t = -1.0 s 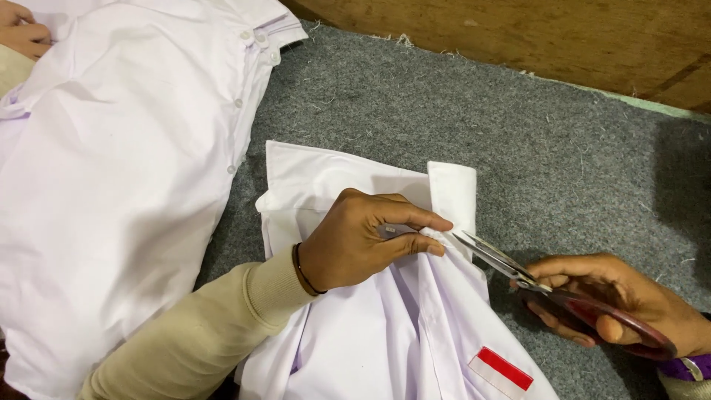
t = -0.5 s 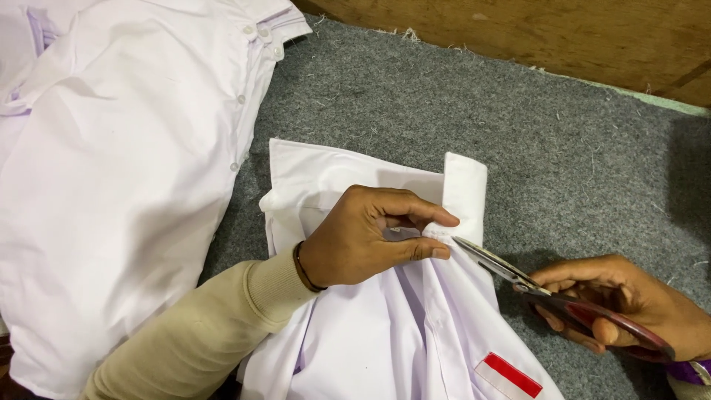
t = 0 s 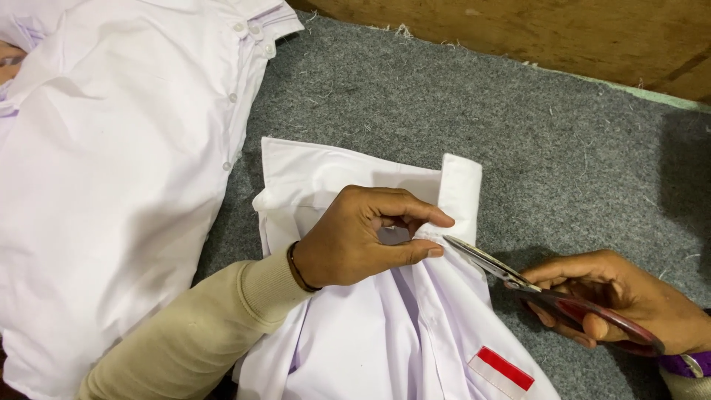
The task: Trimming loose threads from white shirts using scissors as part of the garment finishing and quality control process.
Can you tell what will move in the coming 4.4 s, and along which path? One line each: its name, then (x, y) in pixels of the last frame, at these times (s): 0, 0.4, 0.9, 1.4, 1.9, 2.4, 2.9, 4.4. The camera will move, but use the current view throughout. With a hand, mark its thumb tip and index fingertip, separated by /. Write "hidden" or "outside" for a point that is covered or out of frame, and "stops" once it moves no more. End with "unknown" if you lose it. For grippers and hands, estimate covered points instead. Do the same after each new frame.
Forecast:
scissors with dark red handles: (547, 297) (547, 296) (547, 300) (544, 301) (543, 304) (537, 313) stops
right hand: (587, 326)/(514, 292) (581, 327)/(515, 291) (581, 331)/(514, 300) (582, 330)/(513, 298) (580, 338)/(514, 300) (549, 342)/(508, 304) (553, 331)/(506, 305) (562, 341)/(508, 300)

